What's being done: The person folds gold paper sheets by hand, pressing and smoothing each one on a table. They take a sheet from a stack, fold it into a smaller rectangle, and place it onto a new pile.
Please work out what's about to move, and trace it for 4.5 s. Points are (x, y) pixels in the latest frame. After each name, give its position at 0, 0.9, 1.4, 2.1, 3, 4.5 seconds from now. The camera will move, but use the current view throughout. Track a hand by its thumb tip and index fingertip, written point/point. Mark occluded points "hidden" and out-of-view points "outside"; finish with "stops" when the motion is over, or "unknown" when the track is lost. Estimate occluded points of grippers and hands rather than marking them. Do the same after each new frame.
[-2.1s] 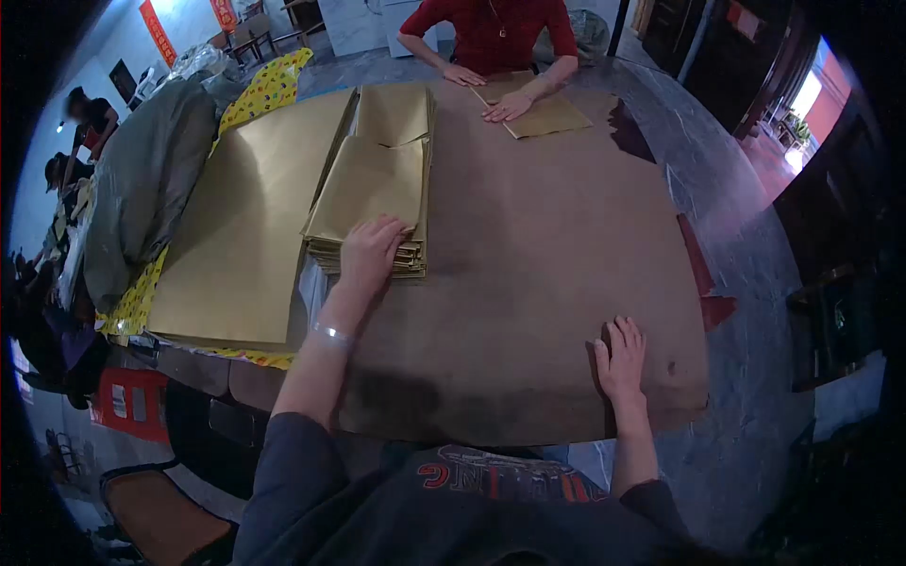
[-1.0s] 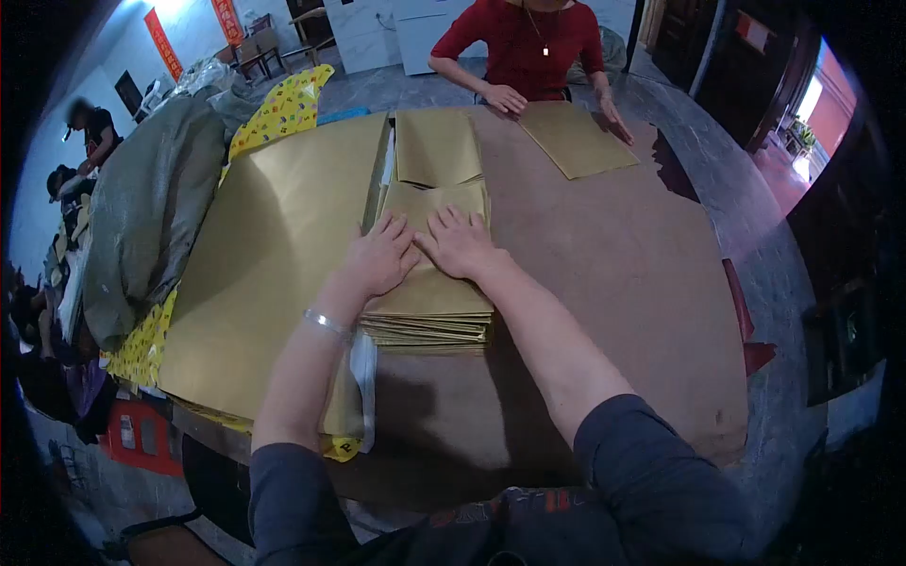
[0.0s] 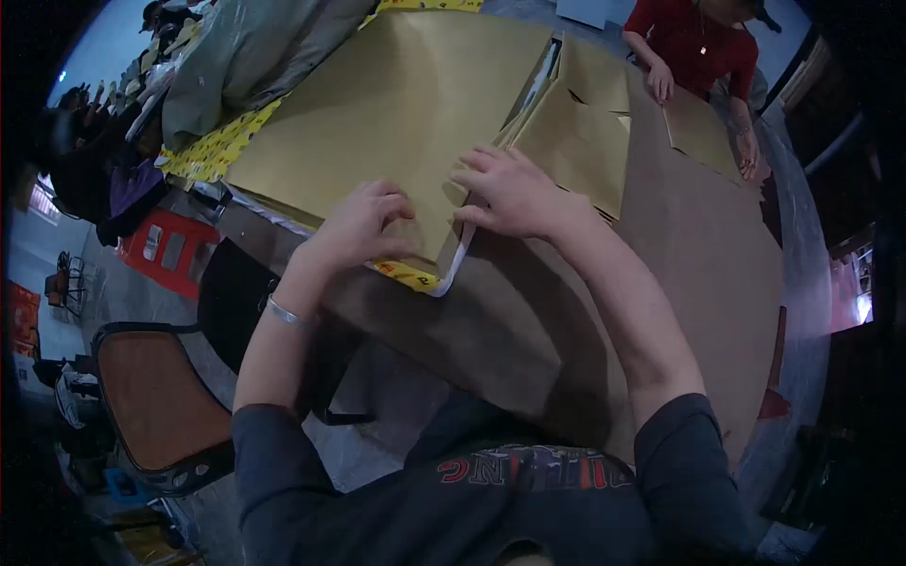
large gold paper sheet: (389, 127) (386, 124) (387, 120) (388, 113) (395, 110) (392, 106)
left hand: (408, 252)/(405, 224) (395, 211)/(395, 207) (399, 204)/(388, 202) (406, 236)/(399, 216) (410, 215)/(405, 207) (384, 184)/(383, 179)
right hand: (465, 215)/(460, 177) (440, 197)/(448, 194) (433, 204)/(442, 181) (432, 180)/(438, 177) (440, 199)/(447, 193) (440, 160)/(440, 133)

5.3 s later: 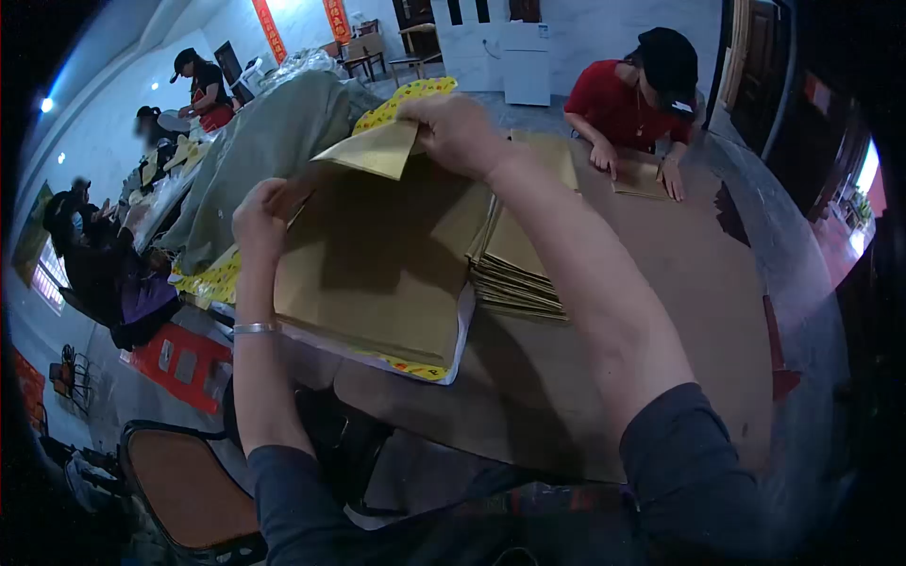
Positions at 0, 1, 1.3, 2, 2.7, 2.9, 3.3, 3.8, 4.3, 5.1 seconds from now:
large gold paper sheet: (371, 177) (650, 170) (704, 301) (745, 316) (758, 287) (769, 295) (760, 459) (737, 476) (723, 487) outside
left hand: (288, 196)/(285, 186) outside outside (715, 44)/(718, 39) (733, 104)/(730, 103) (749, 110)/(748, 111) (837, 212)/(833, 207) (850, 298)/(846, 284) (870, 290)/(867, 281) outside
right hand: (408, 131)/(402, 118) (832, 159)/(836, 128) unknown

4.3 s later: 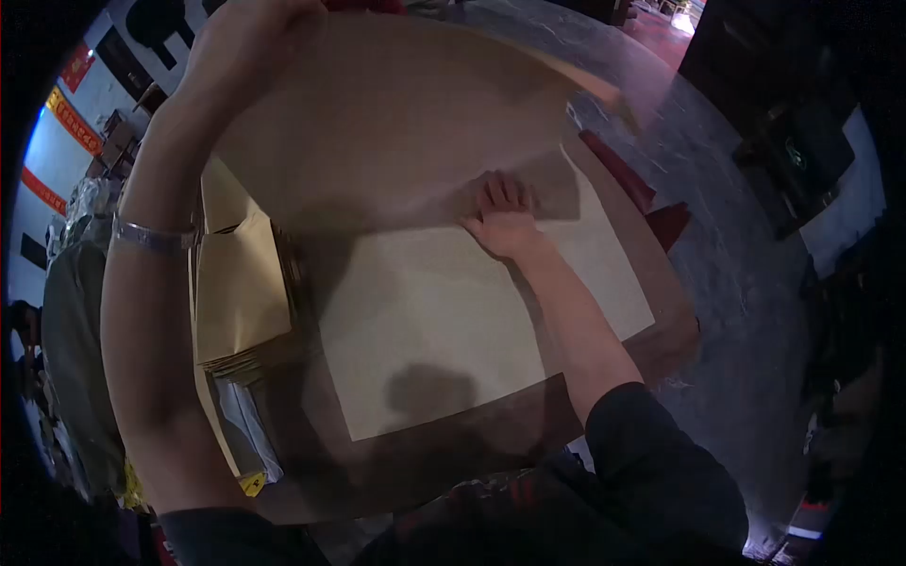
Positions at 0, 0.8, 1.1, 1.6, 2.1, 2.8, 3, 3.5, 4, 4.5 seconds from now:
large gold paper sheet: (439, 226) (442, 313) (416, 313) (398, 282) (416, 291) (437, 296) (435, 300) (442, 296) (438, 305) (398, 299)
left hand: (299, 23)/(308, 18) (356, 310)/(356, 302) (359, 299)/(364, 285) (250, 252)/(240, 205) (304, 301)/(305, 278) (372, 342)/(397, 340) (476, 385)/(529, 376) (325, 330)/(334, 318) (316, 294)/(347, 278) (252, 301)/(290, 270)
right hand: (462, 217)/(477, 180) (543, 315)/(598, 264) (493, 281)/(498, 234) (549, 224)/(526, 186) (551, 208)/(553, 175) (582, 181)/(563, 171) (573, 181)/(554, 172) (588, 172)/(563, 167) (580, 241)/(578, 213) (519, 303)/(503, 284)

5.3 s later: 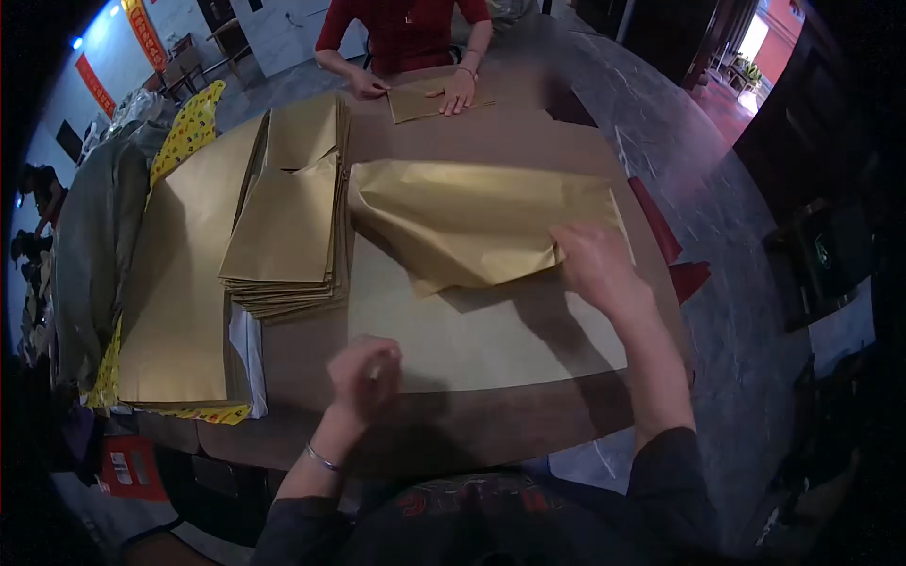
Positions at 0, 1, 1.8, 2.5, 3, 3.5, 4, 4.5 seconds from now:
large gold paper sheet: (481, 255) (484, 213) (490, 237) (484, 280) (518, 287) (529, 293) stops
left hand: (400, 355)/(399, 343) (442, 189)/(448, 168) (407, 229)/(384, 210) (355, 324)/(346, 303) (356, 340)/(352, 320) (360, 340)/(356, 322) (361, 341)/(358, 326) (364, 341)/(362, 330)
right hand: (569, 252)/(561, 242) (541, 116)/(538, 117) (549, 240)/(546, 228) (550, 339)/(542, 317) (589, 350)/(585, 333) (597, 356)/(598, 340) (610, 353)/(613, 332) (641, 340)/(644, 323)

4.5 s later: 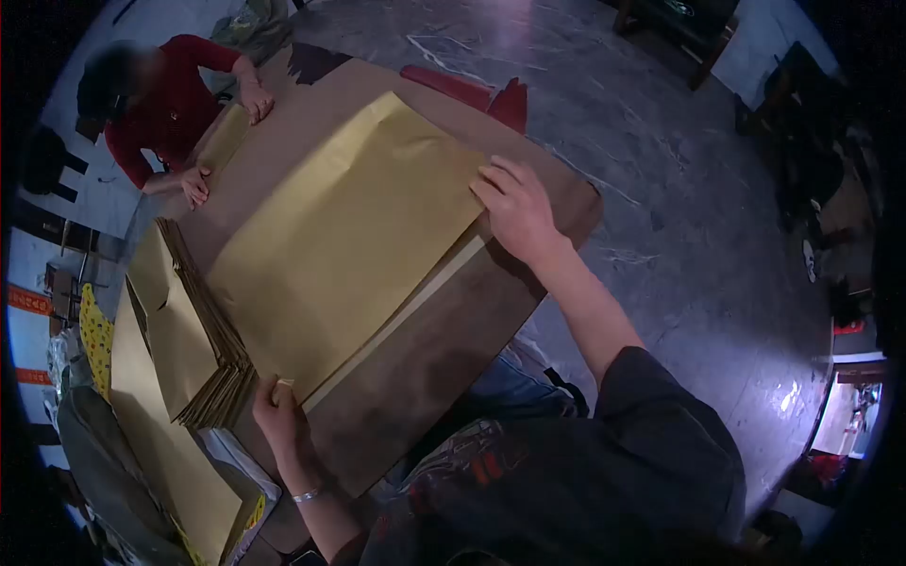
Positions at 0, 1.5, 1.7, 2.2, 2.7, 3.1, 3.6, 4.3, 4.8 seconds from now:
large gold paper sheet: (351, 243) (367, 242) (369, 243) (370, 243) (370, 244) (367, 248) (367, 252) (365, 253) (340, 272)
left hand: (283, 386)/(279, 378) (281, 383)/(277, 373) (282, 385)/(278, 376) (278, 380)/(261, 366) (277, 370)/(257, 354) stops
right hand: (489, 202)/(477, 186) (474, 260)/(463, 243) (474, 262)/(462, 246) (473, 268)/(473, 257) (515, 166)/(508, 158) (510, 168)/(503, 164) (509, 172)/(501, 168) (513, 169)/(506, 164) (413, 268)/(404, 253)

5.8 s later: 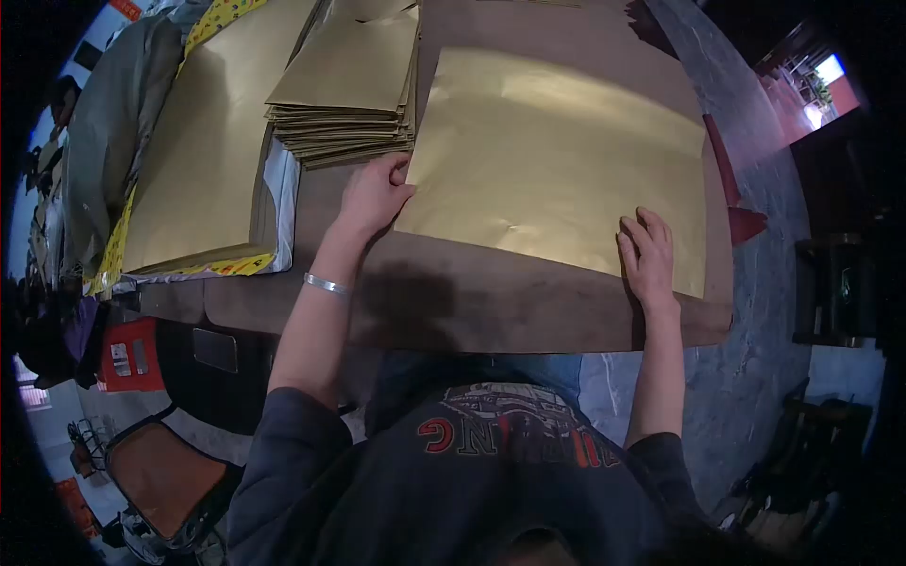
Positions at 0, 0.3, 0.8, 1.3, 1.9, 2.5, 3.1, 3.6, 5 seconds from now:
large gold paper sheet: (555, 167) (552, 163) (550, 164) (563, 166) (571, 161) (580, 166) (562, 172) (557, 177) (575, 167)
left hand: (413, 190)/(410, 163) (552, 228)/(556, 204) (540, 227)/(538, 204) (470, 233)/(470, 221) (559, 220)/(556, 178) (554, 217)/(555, 177) (534, 113)/(529, 88) (557, 119)/(546, 85) (527, 101)/(519, 77)
right hand: (623, 237)/(628, 221) (623, 237)/(628, 221) (623, 237)/(627, 220) (618, 240)/(623, 220) (589, 210)/(597, 182) (634, 134)/(656, 122) (630, 134)/(653, 123) (627, 132)/(651, 121) (628, 119)/(645, 107)

